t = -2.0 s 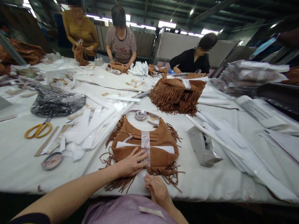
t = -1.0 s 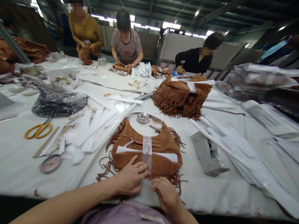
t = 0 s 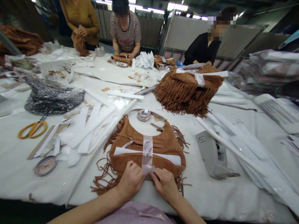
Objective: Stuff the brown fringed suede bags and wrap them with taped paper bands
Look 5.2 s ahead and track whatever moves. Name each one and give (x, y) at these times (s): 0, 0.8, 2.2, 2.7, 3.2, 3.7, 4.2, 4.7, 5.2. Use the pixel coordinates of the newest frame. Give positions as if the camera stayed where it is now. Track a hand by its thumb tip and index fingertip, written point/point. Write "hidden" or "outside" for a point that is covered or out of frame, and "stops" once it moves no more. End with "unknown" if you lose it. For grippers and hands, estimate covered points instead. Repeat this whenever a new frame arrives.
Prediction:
translucent paper band: (148, 154) (147, 151) (148, 150) (148, 148) (148, 148) (148, 148) (148, 152) stops
left hand: (145, 173)/(144, 175) (142, 165)/(143, 168) (145, 167)/(146, 158) (148, 178)/(153, 167) (150, 190)/(152, 167) (151, 190)/(149, 171) (150, 188)/(153, 169) (153, 192)/(154, 170) (153, 191)/(154, 170)
right hand: (152, 172)/(151, 176) (150, 166)/(148, 150) (150, 156)/(150, 159) (151, 155)/(150, 158) (150, 153)/(150, 155) (146, 170)/(142, 158) (195, 162)/(192, 156) (232, 161)/(228, 167) (246, 187)/(244, 190)

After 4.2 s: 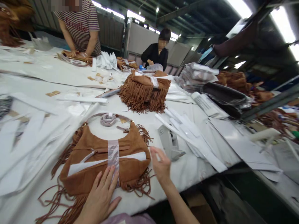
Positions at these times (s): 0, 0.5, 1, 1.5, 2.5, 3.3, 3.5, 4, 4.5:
white foam strip: hidden hidden hidden hidden hidden hidden (183, 136) (186, 131) (186, 137)
left hand: (118, 192)/(119, 171) (121, 195)/(119, 172) (121, 194)/(119, 172) (118, 193)/(119, 171) (119, 192)/(118, 169) (116, 191)/(118, 171) (116, 193)/(118, 171) (117, 194)/(117, 176) (114, 176)/(117, 159)
right hand: (153, 152)/(152, 147) (179, 143)/(178, 147) (187, 159)/(186, 161) (181, 165)/(181, 170) (112, 159)/(113, 157) (162, 139)/(161, 133) (187, 151)/(190, 139) (185, 140)/(199, 140) (145, 139)/(142, 141)

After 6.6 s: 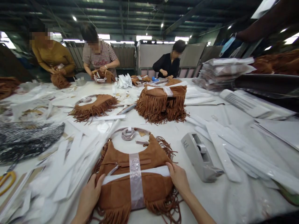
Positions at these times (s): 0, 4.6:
brown fringed suede bag with white insert: (135, 171) (149, 79)
brown fringed suede bag: (94, 106) (91, 91)
translucent paper band: (136, 179) (150, 77)
left hand: (102, 176)/(100, 179) (76, 80)/(69, 72)

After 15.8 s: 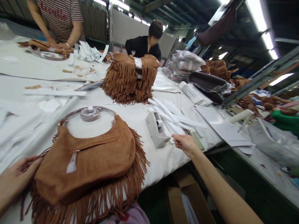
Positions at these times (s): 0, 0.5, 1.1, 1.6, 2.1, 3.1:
brown fringed suede bag: hidden hidden (97, 155) (98, 154) (103, 152) (93, 140)
right hand: (170, 136)/(173, 138) (171, 141)/(174, 138) (168, 147)/(170, 145) (135, 125)/(136, 124) (119, 119)/(121, 123) (118, 149)/(114, 143)

